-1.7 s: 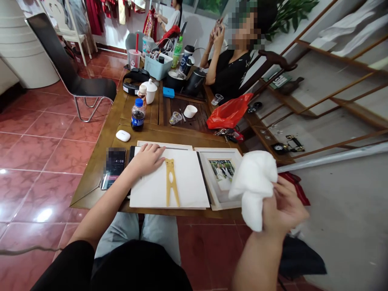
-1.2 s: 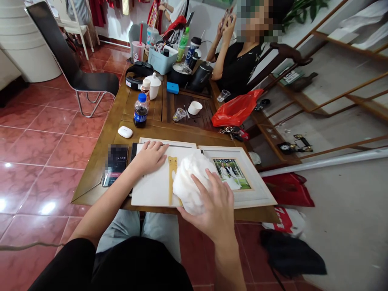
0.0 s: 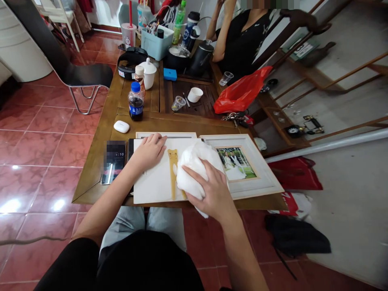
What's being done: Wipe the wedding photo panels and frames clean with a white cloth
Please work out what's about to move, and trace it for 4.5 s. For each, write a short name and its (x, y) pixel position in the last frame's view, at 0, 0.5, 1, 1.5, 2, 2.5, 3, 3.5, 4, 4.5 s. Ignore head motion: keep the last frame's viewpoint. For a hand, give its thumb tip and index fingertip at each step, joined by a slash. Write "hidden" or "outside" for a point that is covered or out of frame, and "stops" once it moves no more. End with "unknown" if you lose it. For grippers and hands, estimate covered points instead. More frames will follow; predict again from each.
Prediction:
white cloth: (199, 171) (199, 178) (191, 164) (191, 146) (197, 154) (203, 178) (196, 181) (191, 163) (187, 145) (197, 153)
right hand: (187, 189)/(183, 168) (183, 209)/(175, 186) (172, 184)/(169, 160) (174, 158)/(172, 141) (184, 168)/(182, 150) (191, 203)/(185, 180) (174, 211)/(170, 185) (170, 186)/(166, 163) (170, 160)/(167, 142) (184, 166)/(182, 148)

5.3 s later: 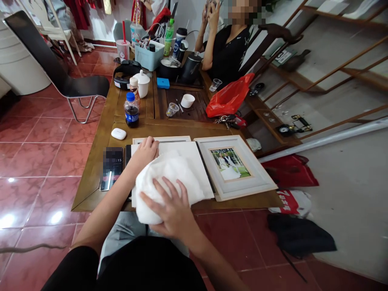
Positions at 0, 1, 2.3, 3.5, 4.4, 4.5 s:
white cloth: (167, 184) (196, 179) (165, 181) (173, 176) (183, 151) (183, 150)
right hand: (145, 226)/(141, 193) (176, 200)/(175, 179) (143, 220)/(140, 191) (153, 202)/(153, 177) (166, 164)/(165, 147) (165, 161)/(163, 145)

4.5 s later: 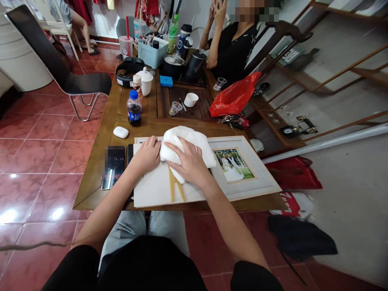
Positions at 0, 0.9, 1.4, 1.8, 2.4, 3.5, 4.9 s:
white cloth: (186, 150) (196, 159) (195, 154) (195, 151) (201, 174) (196, 174) (194, 152)
left hand: (159, 151)/(161, 148) (160, 150)/(161, 146) (154, 143)/(141, 136) (154, 144)/(145, 140) stops
right hand: (168, 160)/(166, 144) (179, 172)/(178, 155) (178, 164)/(178, 148) (180, 160)/(178, 145) (186, 188)/(184, 170) (173, 194)/(171, 175) (178, 162)/(180, 147)

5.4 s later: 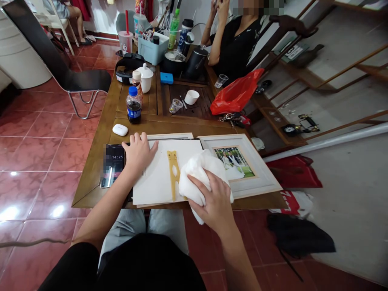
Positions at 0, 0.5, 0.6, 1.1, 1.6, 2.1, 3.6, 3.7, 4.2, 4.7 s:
white cloth: (204, 178) (196, 152) (193, 147) (186, 146) (193, 177) (177, 178) (185, 168) (179, 167) (190, 165) (202, 176)
right hand: (188, 193)/(187, 175) (181, 161)/(180, 146) (179, 156)/(178, 141) (169, 162)/(164, 147) (172, 207)/(167, 184) (152, 215)/(149, 189) (159, 188)/(157, 168) (153, 189)/(151, 168) (170, 183)/(169, 164) (185, 192)/(184, 175)

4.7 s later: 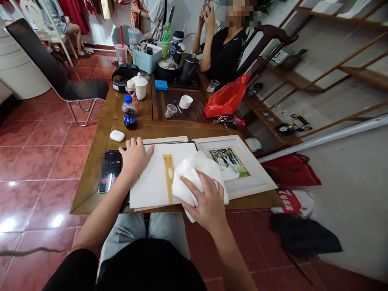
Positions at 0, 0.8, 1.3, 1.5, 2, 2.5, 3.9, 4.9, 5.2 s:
white cloth: (198, 178) (187, 148) (178, 147) (180, 155) (188, 180) (162, 181) (192, 163) (169, 177) (162, 179)
right hand: (182, 195)/(180, 177) (170, 157)/(169, 143) (159, 158)/(158, 145) (162, 171)/(159, 156) (165, 204)/(162, 183) (138, 216)/(135, 190) (179, 173)/(177, 157) (147, 206)/(144, 183) (137, 210)/(136, 186)

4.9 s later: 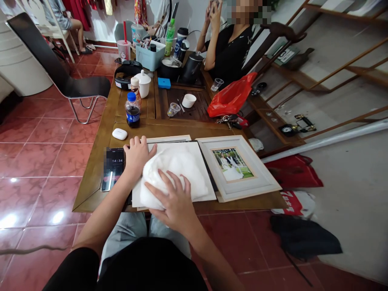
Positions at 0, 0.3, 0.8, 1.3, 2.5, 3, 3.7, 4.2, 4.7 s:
white cloth: (172, 176) (165, 178) (190, 182) (181, 151) (184, 163) (179, 180) (174, 184) (165, 183) (190, 182)
right hand: (149, 205)/(147, 182) (140, 209)/(139, 184) (168, 204)/(168, 183) (162, 165)/(162, 149) (162, 182)/(160, 164) (157, 214)/(153, 189) (151, 222)/(147, 195) (140, 218)/(138, 192) (166, 204)/(166, 184)

